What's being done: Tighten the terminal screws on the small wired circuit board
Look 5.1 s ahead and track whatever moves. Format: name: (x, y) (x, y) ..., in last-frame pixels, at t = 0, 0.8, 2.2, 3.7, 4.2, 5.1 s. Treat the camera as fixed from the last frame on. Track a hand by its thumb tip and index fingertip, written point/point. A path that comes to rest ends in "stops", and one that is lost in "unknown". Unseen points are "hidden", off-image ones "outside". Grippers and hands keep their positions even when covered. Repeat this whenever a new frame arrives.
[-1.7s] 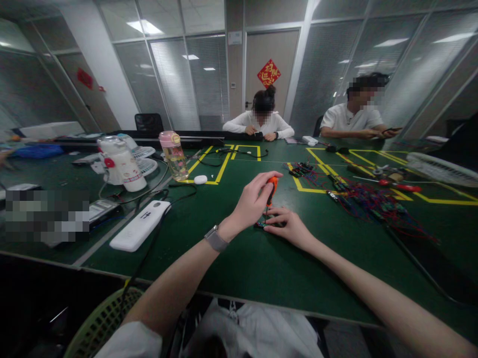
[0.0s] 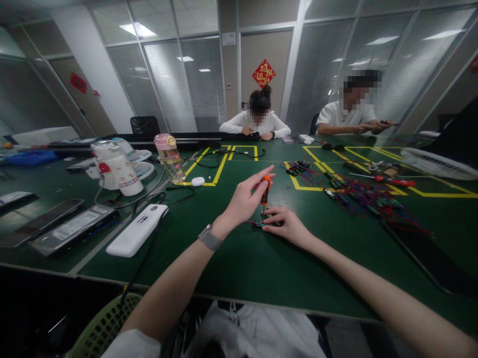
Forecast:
left hand: (267, 183)/(277, 169) (270, 184)/(284, 176) (276, 190)/(274, 181) (270, 188)/(269, 175) (275, 189)/(278, 175) (269, 184)/(281, 173)

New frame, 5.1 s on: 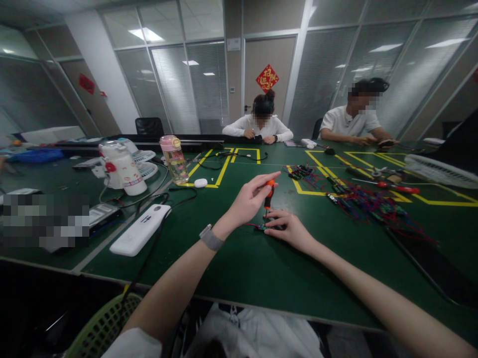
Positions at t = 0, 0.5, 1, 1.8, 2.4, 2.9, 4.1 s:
left hand: (272, 187)/(284, 177) (275, 188)/(280, 182) (271, 188)/(271, 183) (280, 196)/(279, 187) (270, 189)/(278, 176) (271, 189)/(276, 183) (272, 188)/(275, 181)

